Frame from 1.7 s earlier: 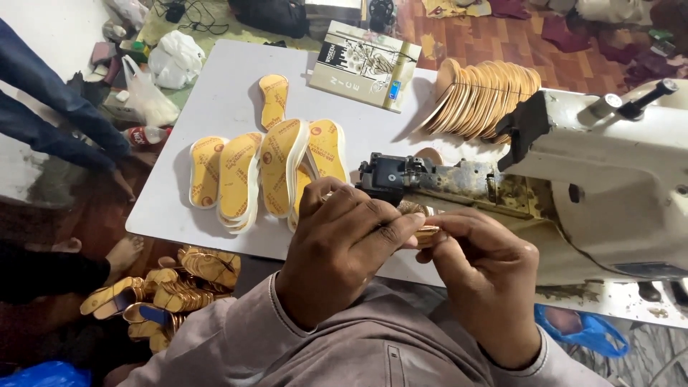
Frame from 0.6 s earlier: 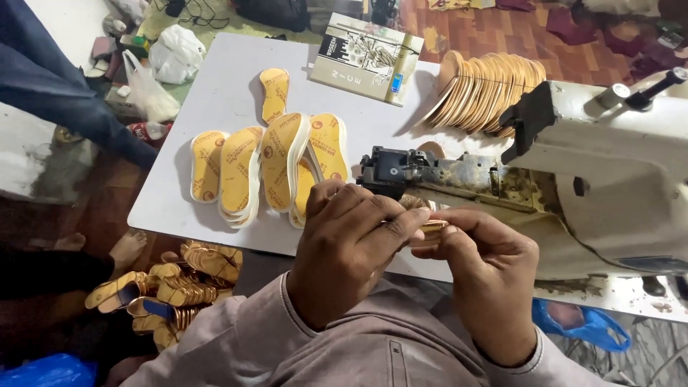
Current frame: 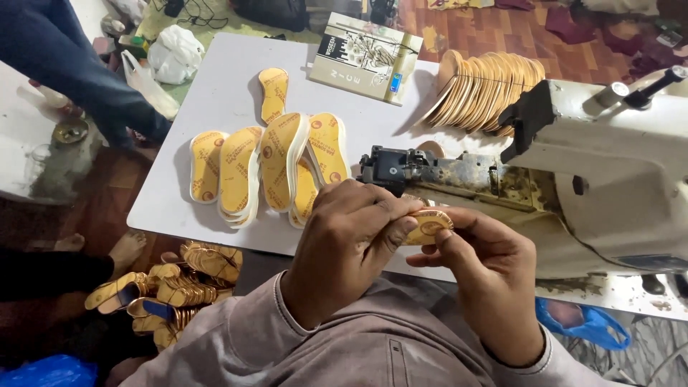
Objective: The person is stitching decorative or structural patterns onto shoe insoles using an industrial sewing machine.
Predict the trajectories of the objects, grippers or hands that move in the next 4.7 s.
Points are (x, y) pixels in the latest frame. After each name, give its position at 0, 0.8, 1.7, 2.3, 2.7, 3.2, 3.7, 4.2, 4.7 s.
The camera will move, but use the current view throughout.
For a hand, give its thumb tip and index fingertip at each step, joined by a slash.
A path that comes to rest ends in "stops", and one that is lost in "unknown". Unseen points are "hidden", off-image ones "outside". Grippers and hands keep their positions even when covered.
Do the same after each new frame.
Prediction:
gold-edged yellow insole: (417, 224) (385, 221) stops
yellow printed insole: (281, 159) (278, 151) (266, 158) (392, 187) (410, 232) (425, 255) (409, 207) (382, 175) (399, 175)
left hand: (411, 220)/(422, 205) (292, 160)/(262, 125) (283, 170)/(251, 131) (398, 246)/(387, 175) (394, 223)/(400, 210) (413, 261)/(400, 252) (407, 231)/(375, 220) (381, 167)/(361, 167) (395, 165)/(378, 164)
right hand: (438, 230)/(426, 219) (397, 246)/(400, 239) (390, 264)/(386, 231) (407, 228)/(400, 216) (448, 236)/(407, 217) (432, 275)/(408, 247) (432, 224)/(426, 221) (534, 132)/(603, 63) (519, 124)/(584, 37)

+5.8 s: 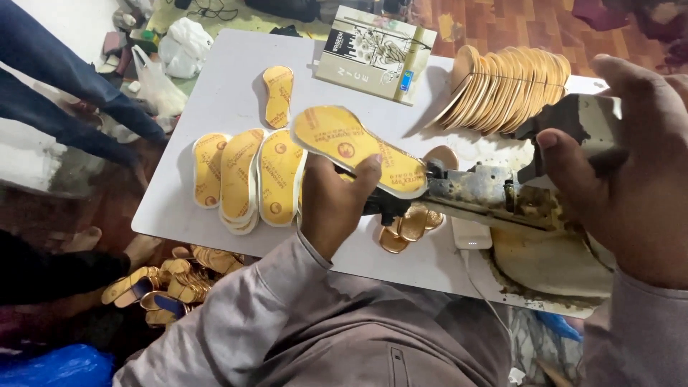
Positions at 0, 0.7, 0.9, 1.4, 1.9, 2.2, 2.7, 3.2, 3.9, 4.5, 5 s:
yellow printed insole: (360, 153) (373, 169) (379, 171) (383, 219) (401, 182) (392, 161) (366, 159) (391, 155) (391, 218) (396, 161) (458, 283)
left hand: (375, 159)/(362, 161) (401, 171)/(384, 138) (405, 168)/(404, 167) (413, 197)/(367, 194) (401, 181)/(395, 154) (387, 152)/(380, 149) (367, 155)/(360, 162) (412, 158)/(418, 125) (407, 188)/(385, 178) (381, 135)/(382, 140) (443, 267)/(437, 228)
right hand: (550, 129)/(607, 61) (548, 126)/(604, 75) (548, 128)/(607, 67) (553, 124)/(599, 79) (554, 125)/(602, 80) (558, 124)/(605, 78) (555, 123)/(597, 79) (554, 130)/(603, 84) (553, 125)/(597, 86) (555, 130)/(617, 67) (495, 283)/(489, 257)

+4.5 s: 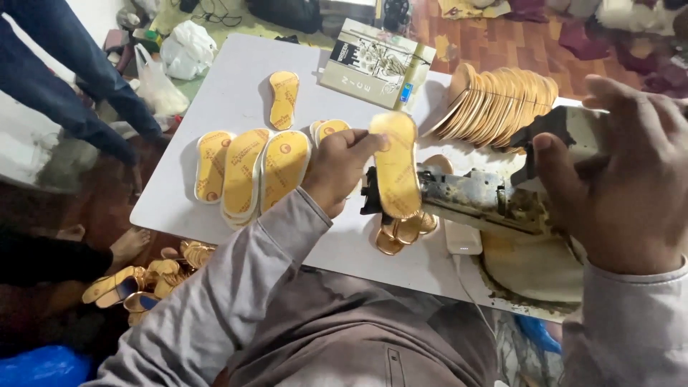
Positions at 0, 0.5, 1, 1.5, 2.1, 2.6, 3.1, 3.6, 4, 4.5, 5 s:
yellow printed insole: (396, 164) (453, 272) (480, 275) outside outside outside outside outside outside outside outside
left hand: (383, 139)/(383, 144) (440, 253)/(436, 217) (503, 329)/(506, 304) outside outside outside outside outside outside outside outside
right hand: (542, 137)/(595, 86) (486, 275)/(481, 252) (519, 332)/(504, 326) outside outside outside outside outside outside outside outside

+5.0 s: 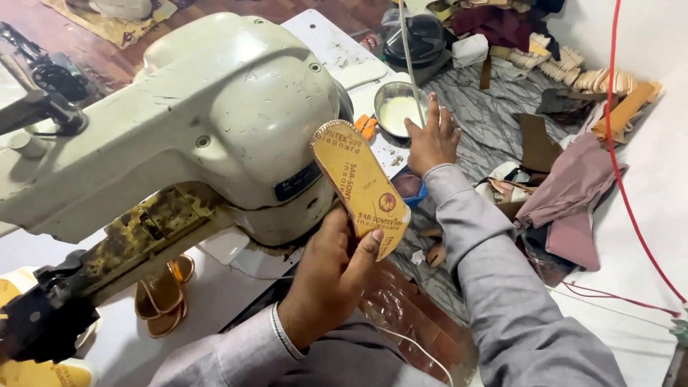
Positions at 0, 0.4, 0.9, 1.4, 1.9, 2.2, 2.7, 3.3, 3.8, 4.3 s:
yellow printed insole: (361, 187) (356, 185) (368, 202) (353, 216) (333, 211) (330, 214) (294, 203) (285, 210) (238, 219) outside
left hand: (380, 237)/(376, 217) (372, 231)/(373, 209) (386, 245)/(391, 210) (368, 272)/(375, 228) (364, 281)/(352, 254) (362, 282)/(345, 267) (339, 274)/(326, 236) (331, 282)/(315, 263) (256, 324)/(238, 292) outside
right hand: (423, 148)/(406, 123) (433, 149)/(414, 132) (452, 222)/(457, 182) (428, 260)/(432, 231) (419, 254)/(408, 220) (415, 248)/(404, 219) (413, 258)/(397, 232) (404, 252)/(381, 228) (404, 242)/(392, 204) (363, 214)/(356, 199)

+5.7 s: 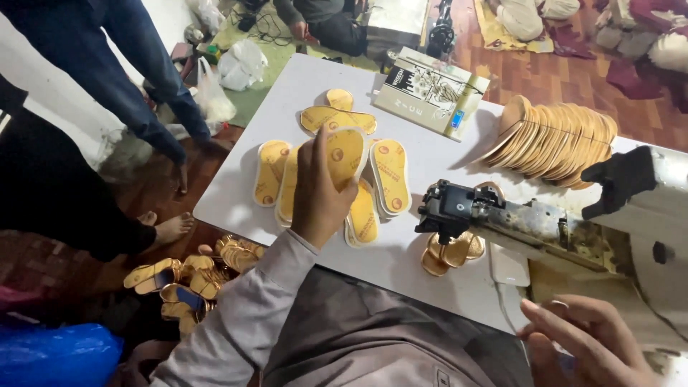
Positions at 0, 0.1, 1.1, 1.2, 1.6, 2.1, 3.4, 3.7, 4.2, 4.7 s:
yellow printed insole with white border: (340, 167) (337, 162) (341, 181) (342, 181) (349, 176) (358, 193) (369, 214) (389, 224) (416, 225) (456, 263)
stack of white-bordered yellow insoles: (346, 186) (346, 186) (346, 186) (346, 186) (347, 185) (363, 198) (412, 209) stops
left hand: (356, 180)/(324, 127) (359, 177)/(311, 122) (365, 176)/(333, 144) (362, 178)/(331, 138) (367, 179)/(341, 140) (350, 190)/(360, 150) (372, 199)/(376, 177) (392, 208)/(391, 192) (416, 222)/(412, 192) (463, 280)/(437, 243)
right hand: (531, 328)/(517, 299) (485, 315)/(477, 276) (413, 296)/(406, 264) (410, 300)/(403, 268) (411, 301)/(403, 269) (375, 255)/(393, 214) (422, 266)/(433, 215) (430, 279)/(420, 224) (470, 262)/(444, 243) (471, 301)/(443, 300)

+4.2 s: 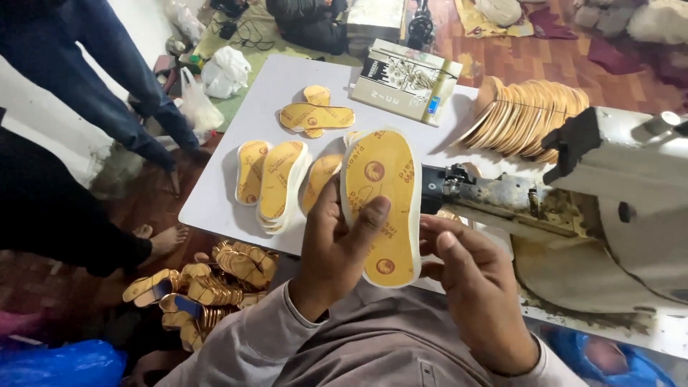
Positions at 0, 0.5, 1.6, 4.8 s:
yellow printed insole with white border: (383, 206) (425, 240) (434, 191) (430, 190)
left hand: (380, 201)/(379, 176) (428, 253)/(405, 222) (429, 178)/(419, 179) (433, 188)/(423, 160)
right hand: (441, 239)/(418, 224) (442, 275)/(418, 277) (577, 164)/(656, 67) unknown

